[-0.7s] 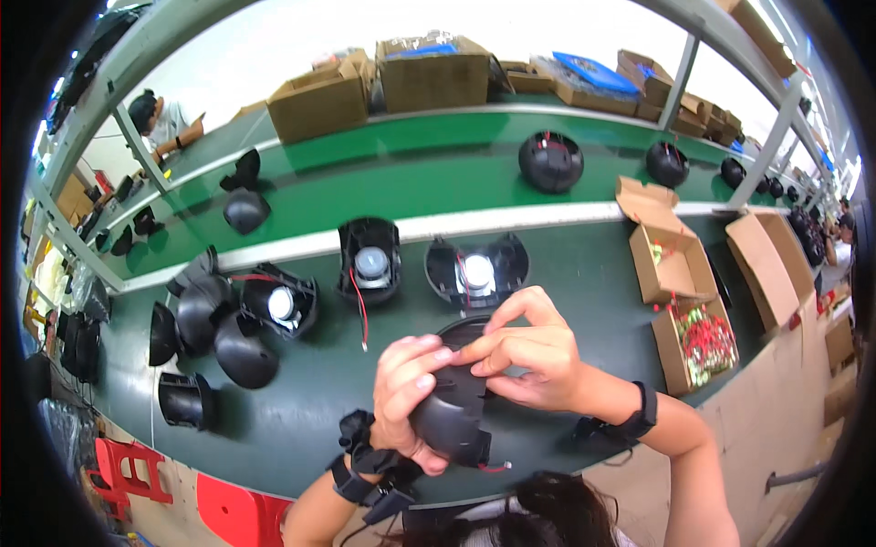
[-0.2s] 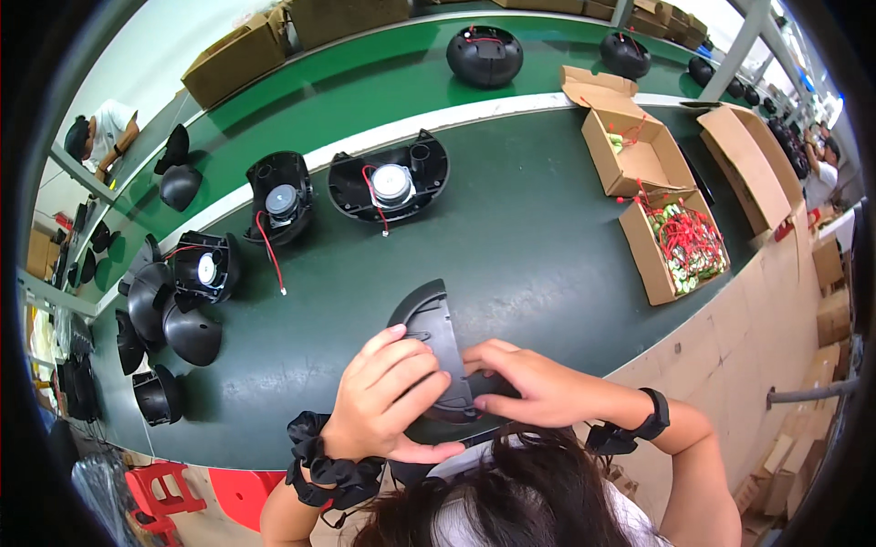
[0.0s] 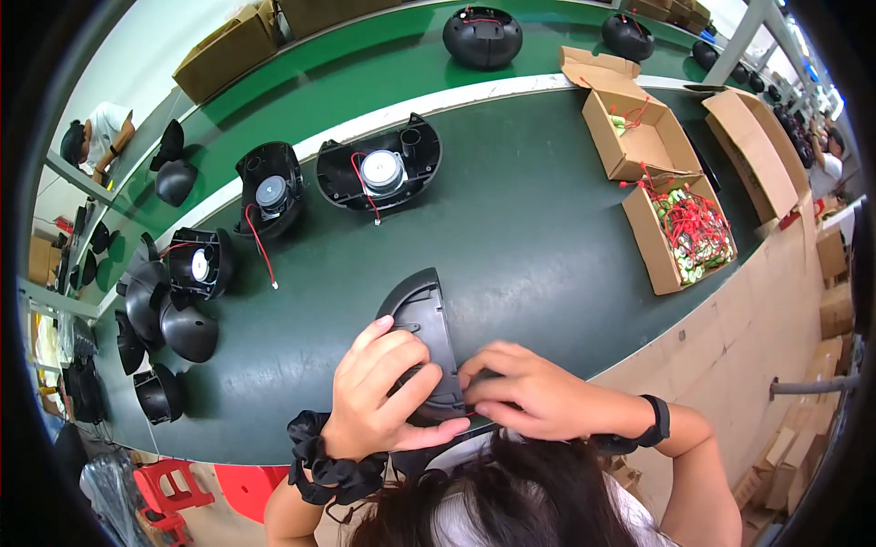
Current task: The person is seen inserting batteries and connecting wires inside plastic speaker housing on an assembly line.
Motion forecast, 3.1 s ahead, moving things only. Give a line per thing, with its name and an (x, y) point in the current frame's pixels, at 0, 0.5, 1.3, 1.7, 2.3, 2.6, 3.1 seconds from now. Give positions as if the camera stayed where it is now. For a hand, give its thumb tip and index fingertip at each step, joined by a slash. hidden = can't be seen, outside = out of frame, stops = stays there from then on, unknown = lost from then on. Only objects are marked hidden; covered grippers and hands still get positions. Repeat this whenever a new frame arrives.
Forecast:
black curved speaker housing with red wire: (422, 345) (422, 337) (440, 304) (439, 296) (444, 291) (446, 292) (444, 310)
green battery with red wire: (619, 123) (619, 123) (619, 123) (619, 123) (650, 105) (581, 222) (487, 291)
left hand: (466, 418)/(432, 373) (464, 405)/(437, 365) (489, 374)/(467, 352) (480, 368)/(446, 347) (480, 369)/(442, 345) (464, 343)/(429, 354) (422, 337)/(403, 360)
right hand: (484, 413)/(464, 395) (504, 370)/(500, 352) (571, 270)/(572, 187) (675, 136)/(667, 124) (655, 120)/(647, 106) (599, 241)/(599, 206) (503, 299)/(498, 286)

